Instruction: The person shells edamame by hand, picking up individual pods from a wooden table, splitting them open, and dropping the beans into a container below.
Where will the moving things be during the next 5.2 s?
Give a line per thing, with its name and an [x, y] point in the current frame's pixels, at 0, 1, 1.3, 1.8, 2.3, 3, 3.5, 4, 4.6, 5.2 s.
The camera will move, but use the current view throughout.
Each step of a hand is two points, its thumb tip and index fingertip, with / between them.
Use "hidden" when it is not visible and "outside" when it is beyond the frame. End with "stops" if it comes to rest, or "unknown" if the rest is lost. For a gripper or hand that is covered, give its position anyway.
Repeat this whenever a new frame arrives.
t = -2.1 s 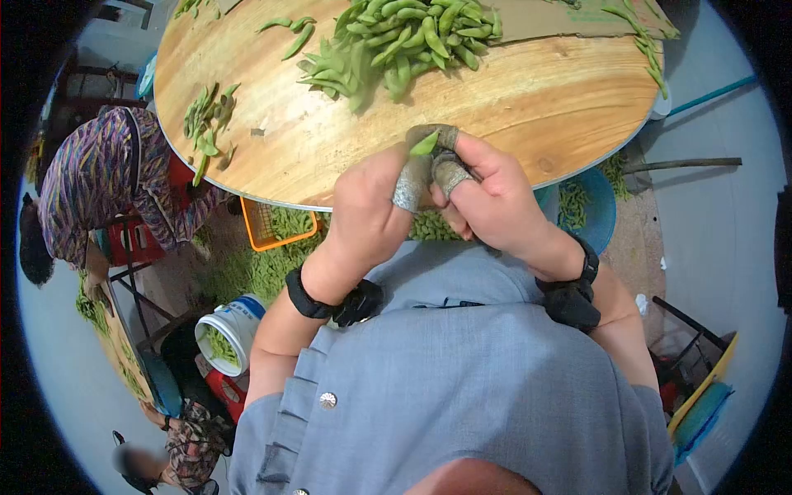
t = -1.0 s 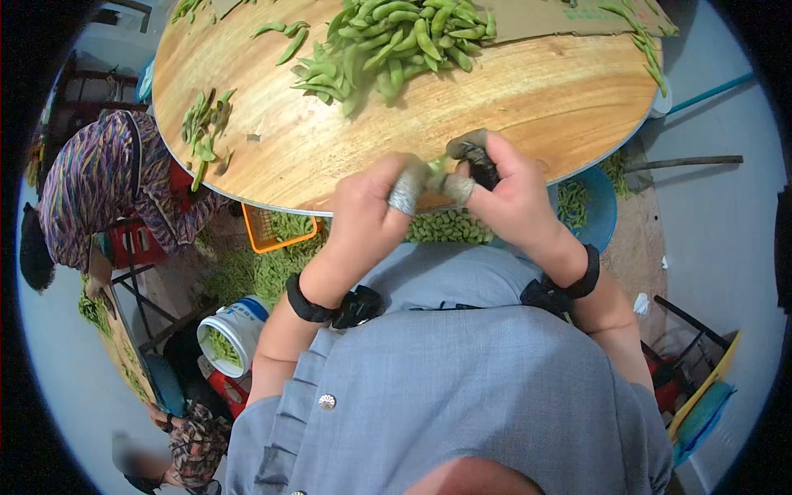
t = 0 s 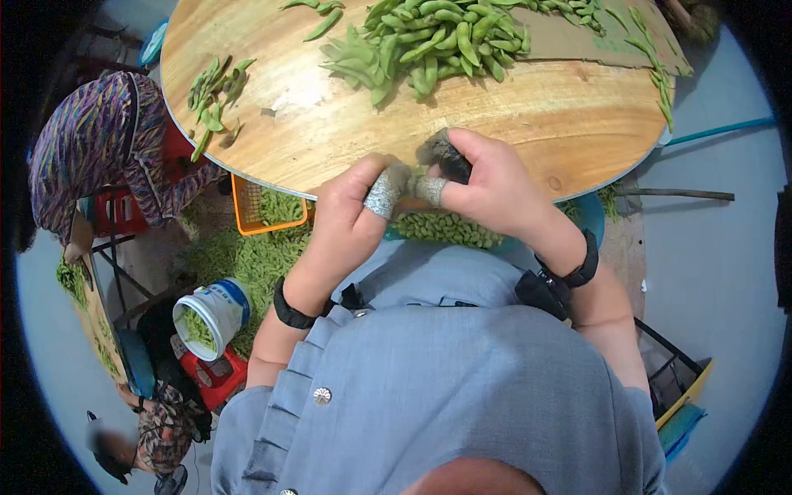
small dark-handled knife: [453, 162] [503, 160] [494, 168] [482, 174] [498, 220] [489, 186] [495, 241] [500, 196] [494, 194] [506, 142]
green edamame pod: hidden [429, 130] [441, 143] [456, 161] [461, 156] [468, 188] [458, 168] [467, 173] [338, 204] hidden
left hand: [394, 182]/[401, 175] [428, 156]/[442, 139] [432, 173]/[447, 153] [434, 183]/[446, 162] [430, 176]/[442, 154] [432, 209]/[461, 183] [430, 195]/[446, 174] [449, 190]/[452, 177] [327, 219]/[331, 197] [408, 135]/[418, 105]
right hand: [432, 181]/[433, 162] [483, 169]/[480, 169] [492, 180]/[476, 168] [480, 190]/[455, 164] [477, 184]/[448, 155] [478, 194]/[486, 169] [495, 246]/[494, 224] [493, 207]/[497, 187] [485, 205]/[491, 192] [477, 157]/[471, 137]

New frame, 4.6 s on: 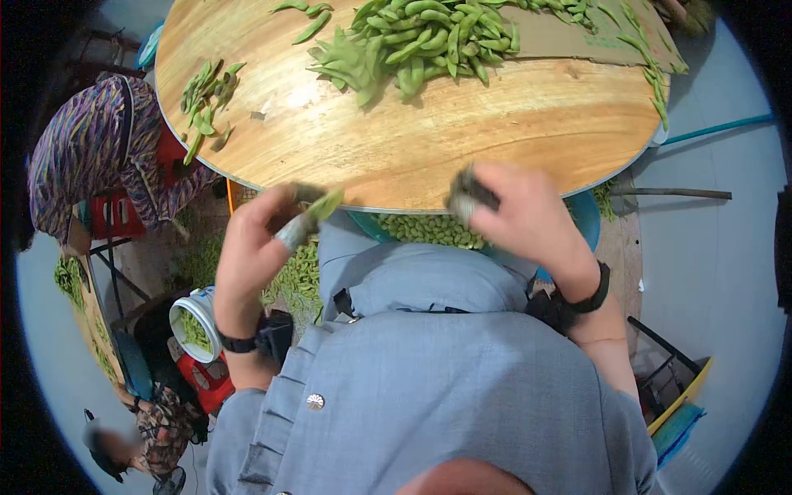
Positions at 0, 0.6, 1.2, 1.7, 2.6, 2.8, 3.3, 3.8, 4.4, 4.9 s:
small dark-handled knife: [480, 194] [491, 142] [483, 168] [513, 245] [486, 181] [468, 199] [515, 167] [481, 216] [479, 204] [478, 219]
green edamame pod: hidden [435, 147] [445, 146] [444, 165] [443, 181] [438, 198] [438, 205] [443, 180] [449, 235] [357, 203]
left hand: [313, 221]/[318, 200] [390, 137]/[400, 106] [433, 174]/[440, 160] [430, 187]/[434, 184] [420, 204]/[436, 185] [413, 226]/[434, 197] [416, 224]/[429, 203] [410, 206]/[414, 197] [441, 242]/[439, 248] [330, 221]/[336, 230]
right hand: [471, 206]/[477, 192] [462, 157]/[455, 137] [481, 186]/[453, 150] [476, 189]/[440, 158] [472, 189]/[469, 149] [452, 214]/[464, 184] [499, 176]/[515, 162] [473, 229]/[470, 201] [461, 231]/[450, 219] [465, 227]/[459, 213]

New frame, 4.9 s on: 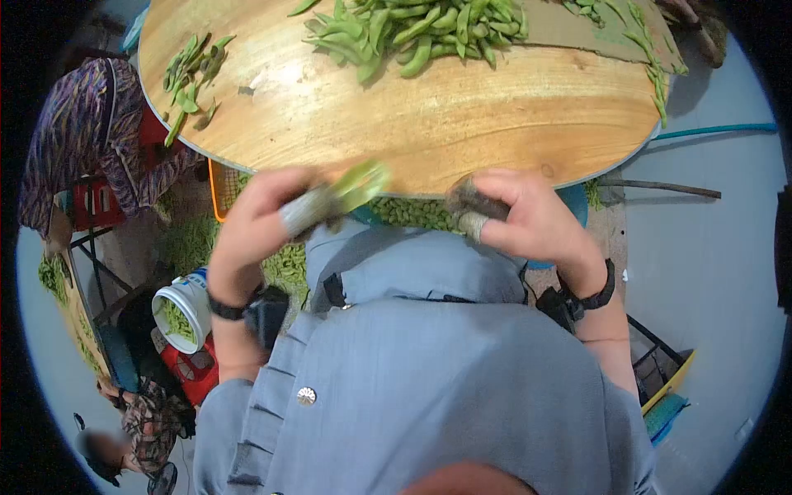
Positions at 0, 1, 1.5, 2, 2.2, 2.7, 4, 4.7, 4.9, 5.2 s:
small dark-handled knife: [485, 205] [499, 172] [507, 153] [490, 162] [497, 201] [488, 165] [502, 194] [513, 217] [509, 225] [506, 233]
green edamame pod: hidden hidden [461, 126] [459, 132] [450, 140] [458, 142] [464, 148] [467, 133] [465, 132] [458, 143]
left hand: [329, 205]/[333, 214] [405, 146]/[413, 125] [446, 159]/[463, 149] [421, 176]/[445, 147] [429, 176]/[436, 152] [425, 164]/[433, 149] [432, 164]/[443, 142] [446, 158]/[450, 159] [449, 157]/[453, 158] [445, 170]/[447, 168]
right hand: [472, 214]/[465, 198] [523, 66]/[542, 61] [503, 163]/[482, 142] [481, 163]/[466, 116] [475, 163]/[444, 135] [483, 177]/[454, 136] [490, 180]/[459, 140] [495, 172]/[469, 158] [489, 172]/[457, 146] [482, 175]/[452, 151]

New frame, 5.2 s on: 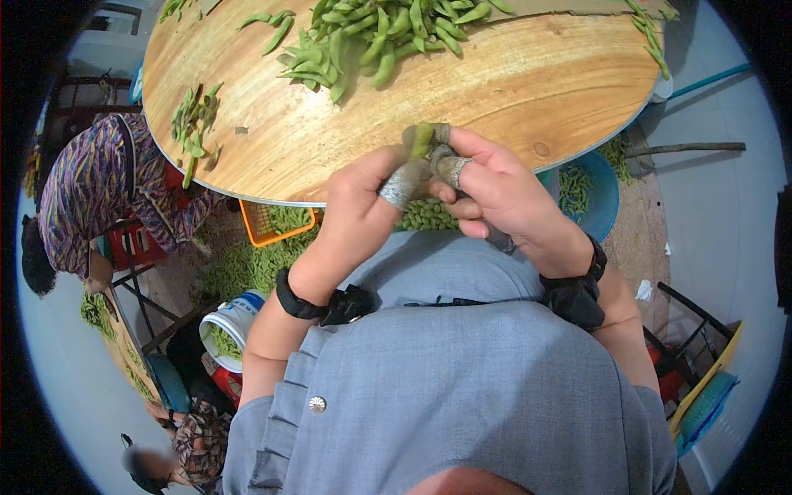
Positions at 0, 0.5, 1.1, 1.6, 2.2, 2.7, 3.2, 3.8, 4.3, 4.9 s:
small dark-handled knife: [485, 223] [498, 235] [481, 175] [473, 189] [465, 202] [465, 212] [387, 82] [402, 51] [428, 116] [449, 145]
green edamame pod: [421, 141] [427, 159] [422, 166] [439, 218] [415, 202] [374, 208] hidden hidden hidden hidden
green edamame pod: hidden hidden hidden hidden hidden hidden hidden [388, 82] [367, 81] [401, 124]
left hand: [415, 171]/[421, 167] [415, 187]/[416, 172] [406, 191]/[418, 187] [409, 237]/[431, 214] [412, 220]/[411, 181] [362, 213]/[371, 186] [293, 227]/[287, 219] [356, 152]/[365, 135] [370, 116]/[390, 92] [400, 164]/[413, 151]
right hand: [447, 168]/[413, 150] [457, 179]/[425, 166] [472, 190]/[444, 150] [461, 213]/[467, 188] [432, 220]/[429, 214] [458, 225]/[457, 203] [387, 99]/[397, 81] [405, 70]/[411, 49] [405, 135]/[398, 106] [449, 164]/[411, 135]

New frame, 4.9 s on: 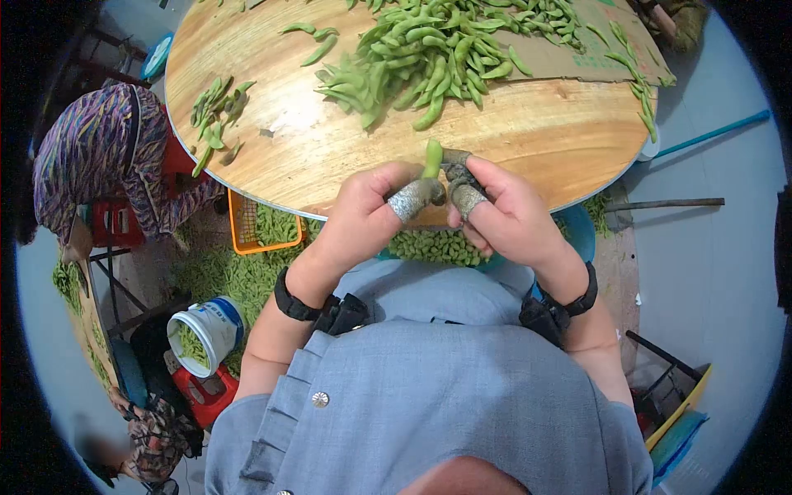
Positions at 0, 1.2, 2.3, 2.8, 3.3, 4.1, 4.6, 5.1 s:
small dark-handled knife: [470, 184] [498, 251] [475, 212] [484, 224] [433, 126] [476, 189] [467, 187] [472, 225]
green edamame pod: [432, 160] [452, 203] [436, 225] [442, 265] hidden hidden hidden hidden
green edamame pod: [429, 115] [429, 115] [429, 115] [429, 115] [435, 136] [442, 168] stops
left hand: [426, 194]/[436, 185] [428, 206]/[442, 218] [418, 227]/[428, 227] [421, 253]/[419, 263] [297, 275]/[278, 271] [431, 192]/[441, 188] [422, 197]/[432, 176] [410, 196]/[420, 179]
right hand: [468, 201]/[439, 171] [485, 232]/[456, 209] [452, 226]/[442, 204] [457, 248]/[446, 226] [422, 141]/[440, 123] [473, 202]/[448, 175] [461, 198]/[434, 162] [453, 196]/[430, 173]

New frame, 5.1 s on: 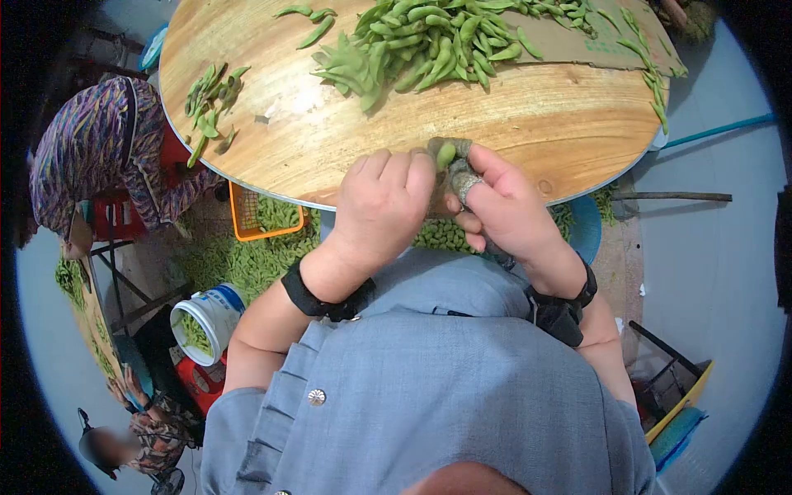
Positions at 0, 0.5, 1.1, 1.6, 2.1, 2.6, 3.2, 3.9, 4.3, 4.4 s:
small dark-handled knife: [479, 217] [495, 182] [481, 179] [452, 218] [476, 72] [484, 55] [492, 93] [502, 154] [508, 167] [508, 169]
green edamame pod: [444, 156] [436, 175] [445, 180] hidden hidden hidden hidden hidden hidden hidden
green edamame pod: hidden hidden hidden hidden hidden hidden hidden [441, 104] [465, 143] [464, 149]
left hand: [413, 184]/[423, 166] [417, 188]/[431, 182] [414, 207]/[445, 186] [295, 281]/[295, 266] [350, 407]/[370, 358] [563, 417]/[580, 390] [470, 181]/[473, 169] [439, 130]/[458, 119] [453, 164]/[463, 155] [453, 170]/[462, 160]
right hand: [459, 185]/[434, 160] [476, 189]/[470, 155] [458, 195]/[462, 166] [460, 238]/[448, 221] [460, 82]/[481, 74] [459, 66]/[481, 58] [464, 84]/[482, 78] [485, 166]/[479, 146] [503, 184]/[478, 136] [502, 187]/[475, 136]

